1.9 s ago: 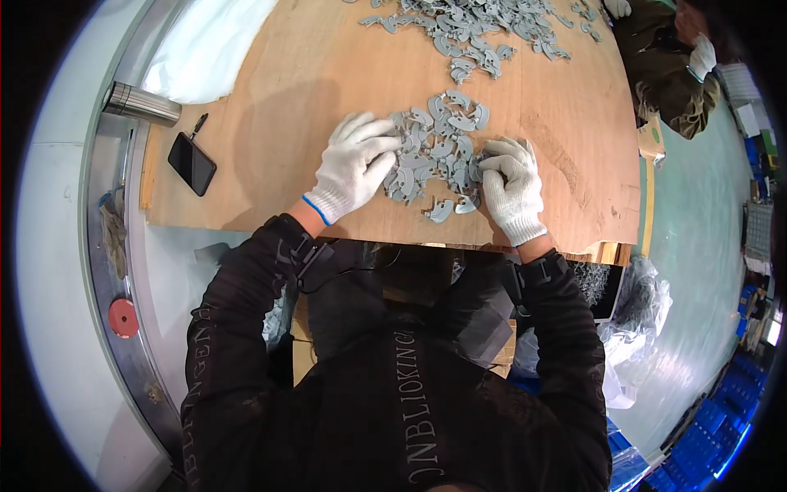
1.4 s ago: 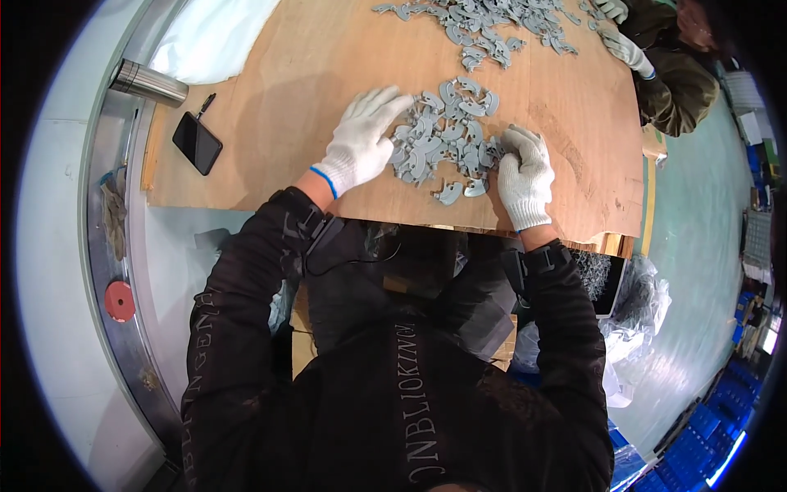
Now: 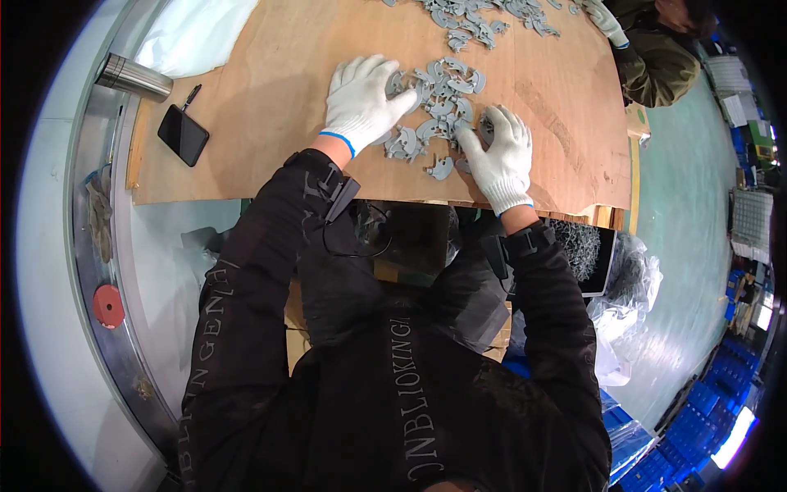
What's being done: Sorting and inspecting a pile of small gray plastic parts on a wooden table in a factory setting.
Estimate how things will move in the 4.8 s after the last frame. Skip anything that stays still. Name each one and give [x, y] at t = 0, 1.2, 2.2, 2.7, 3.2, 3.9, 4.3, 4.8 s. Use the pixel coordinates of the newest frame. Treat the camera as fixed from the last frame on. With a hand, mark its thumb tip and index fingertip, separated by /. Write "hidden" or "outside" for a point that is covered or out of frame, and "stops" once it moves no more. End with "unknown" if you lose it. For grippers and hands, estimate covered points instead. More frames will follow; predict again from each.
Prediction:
first batch of gray plastic parts: [433, 121] [434, 126] [430, 124] [425, 144] [421, 212] hidden hidden hidden
left hand: [404, 93]/[393, 61] [357, 105]/[388, 76] [363, 97]/[394, 67] [397, 123]/[423, 102] [400, 201]/[419, 183] [384, 139]/[389, 111] [440, 99]/[453, 70] [427, 64]/[431, 49]
right hand: [471, 135]/[493, 109] [505, 153]/[504, 116] [497, 143]/[497, 104] [455, 141]/[455, 100] [441, 216]/[431, 179] [498, 155]/[493, 129] [488, 89]/[485, 59] [474, 127]/[469, 104]

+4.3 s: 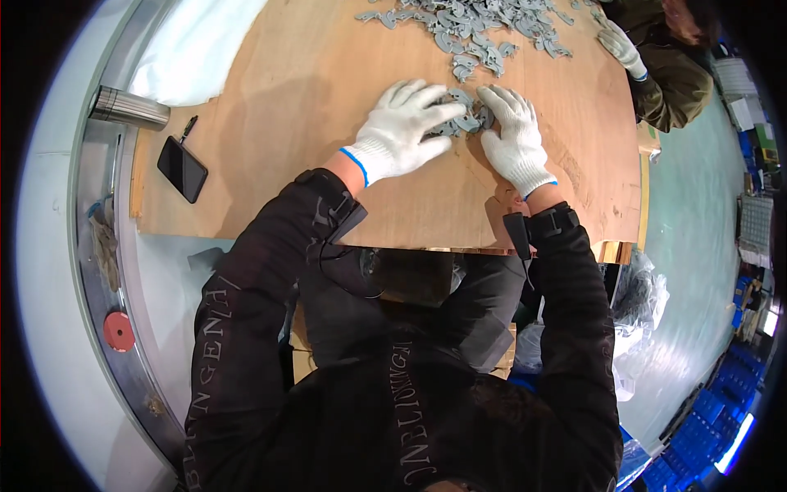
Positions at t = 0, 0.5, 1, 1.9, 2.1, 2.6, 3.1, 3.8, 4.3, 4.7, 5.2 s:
second batch of gray plastic parts: hidden hidden [418, 5] [424, 38] [424, 68] [404, 69] [406, 84] [441, 96] [438, 88] stops
left hand: [441, 136]/[455, 104] [428, 97]/[431, 81] [372, 38]/[367, 19] [403, 58]/[404, 37] [394, 66]/[392, 52] [361, 59]/[357, 56] [341, 71]/[345, 66] [377, 94]/[375, 89] [440, 126]/[434, 84] [425, 156]/[422, 141] [394, 104]/[385, 104]
right hand: [493, 122]/[489, 89] [478, 166]/[472, 143] [532, 318]/[535, 304] [445, 52]/[450, 21] [455, 78]/[454, 54] [425, 73]/[428, 51] [440, 64]/[447, 55] [523, 122]/[512, 113] [455, 135]/[445, 131] [433, 154]/[439, 148] [452, 136]/[460, 122]

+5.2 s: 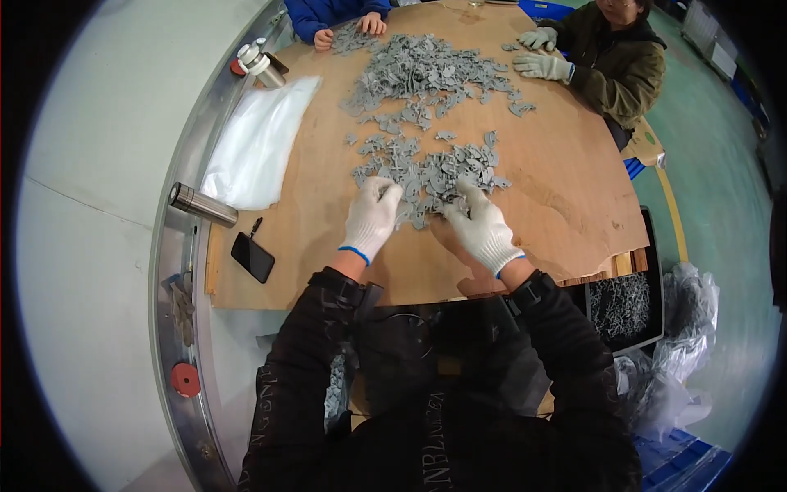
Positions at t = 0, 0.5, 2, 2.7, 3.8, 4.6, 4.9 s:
left hand: [401, 193]/[397, 194] [418, 203]/[423, 206] [387, 166]/[390, 154] [386, 145]/[378, 148] [393, 164]/[388, 162] stops
right hand: [447, 206]/[454, 194] [428, 236]/[424, 232] [427, 172]/[428, 178] [422, 197]/[428, 192] [433, 144]/[438, 144] stops

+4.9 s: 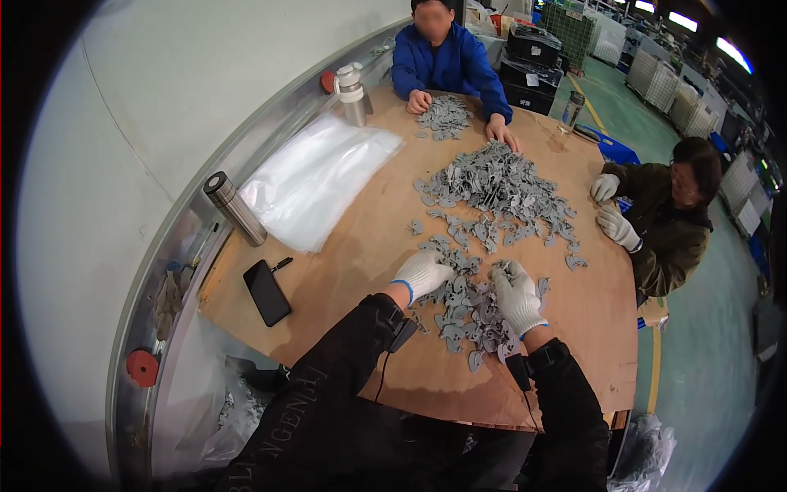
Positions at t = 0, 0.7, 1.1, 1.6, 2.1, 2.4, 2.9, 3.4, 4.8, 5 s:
handful of thin gray plastic scraps: hidden hidden [583, 275] [588, 280] [562, 297] [519, 347] [577, 446] hidden hidden hidden
small bunch of gray plastic sprues: hidden hidden hidden hidden hidden hidden hidden hidden [462, 236] [432, 243]
left hand: [449, 273]/[439, 261] [443, 251]/[445, 255] [359, 200]/[358, 204] [356, 202]/[357, 207] [391, 222]/[395, 225] [513, 322]/[523, 326] [599, 420]/[593, 433] [605, 426]/[616, 407] [459, 243]/[462, 234] [430, 249]/[441, 239]
right hand: [496, 272]/[496, 271] [517, 253]/[509, 262] [594, 259]/[590, 262] [597, 264]/[593, 267] [573, 272]/[568, 275] [564, 341]/[547, 327] [610, 447]/[595, 431] [614, 465]/[627, 451] [546, 339]/[551, 326] [547, 337]/[552, 324]

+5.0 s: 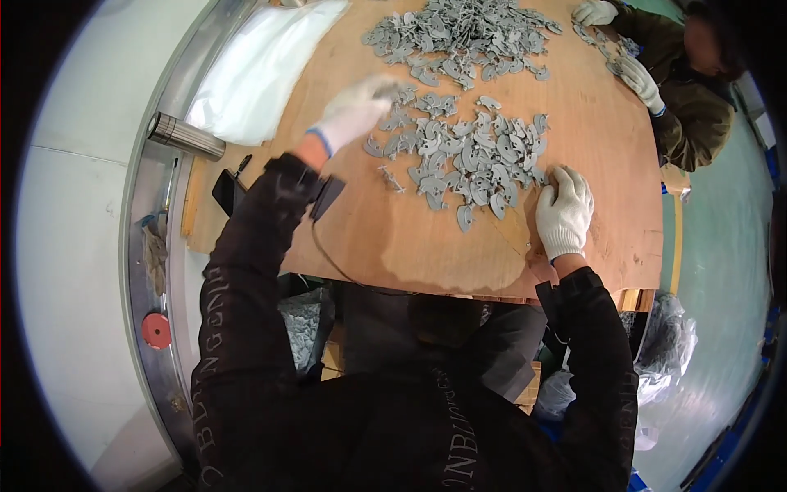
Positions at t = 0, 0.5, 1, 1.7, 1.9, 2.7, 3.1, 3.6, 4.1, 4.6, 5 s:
second batch of gray plastic parts: [470, 154] [470, 154] [470, 154] [466, 141] [463, 142] [452, 147] [452, 143] [454, 157] stops
small bunch of gray plastic sprues: [387, 92] [370, 184] hidden hidden hidden hidden hidden hidden hidden hidden hidden
left hand: [386, 99]/[398, 86] [367, 187]/[367, 176] [485, 305]/[480, 288] [483, 208]/[489, 178] [462, 189]/[462, 151] [411, 182]/[412, 168] [413, 185]/[413, 171] [414, 177]/[411, 156] [223, 324]/[141, 303] unknown
right hand: [552, 187]/[556, 171] [549, 189]/[559, 170] [500, 284]/[490, 272] [621, 326]/[635, 322] [628, 333]/[644, 332] [655, 307]/[659, 303] [648, 338]/[653, 335] [646, 274]/[653, 265] [598, 222]/[600, 211] [588, 242]/[588, 237] [592, 229]/[593, 222]

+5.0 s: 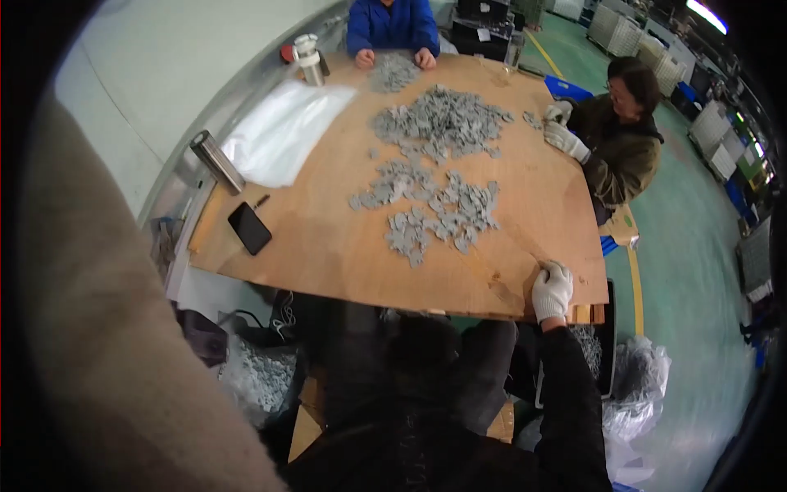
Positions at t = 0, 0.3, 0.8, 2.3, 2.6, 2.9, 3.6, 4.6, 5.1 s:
second batch of gray plastic parts: [430, 209] [430, 209] [430, 209] [430, 209] [430, 209] [430, 209] [444, 212] [435, 210] [447, 212]
left hand: [270, 209]/[243, 141] [275, 157]/[274, 111] [320, 137]/[334, 128] [347, 142]/[364, 141] [379, 203]/[369, 183] [390, 210]/[383, 186] [405, 217]/[408, 194] [474, 230]/[476, 207] [434, 237]/[440, 211]
right hand: [545, 278]/[545, 273] [545, 284]/[544, 279] [546, 283]/[546, 278] [554, 291]/[555, 284] [538, 275]/[547, 262] [509, 241]/[521, 227] [508, 240]/[515, 224] [494, 231]/[501, 217] [487, 227]/[501, 200]

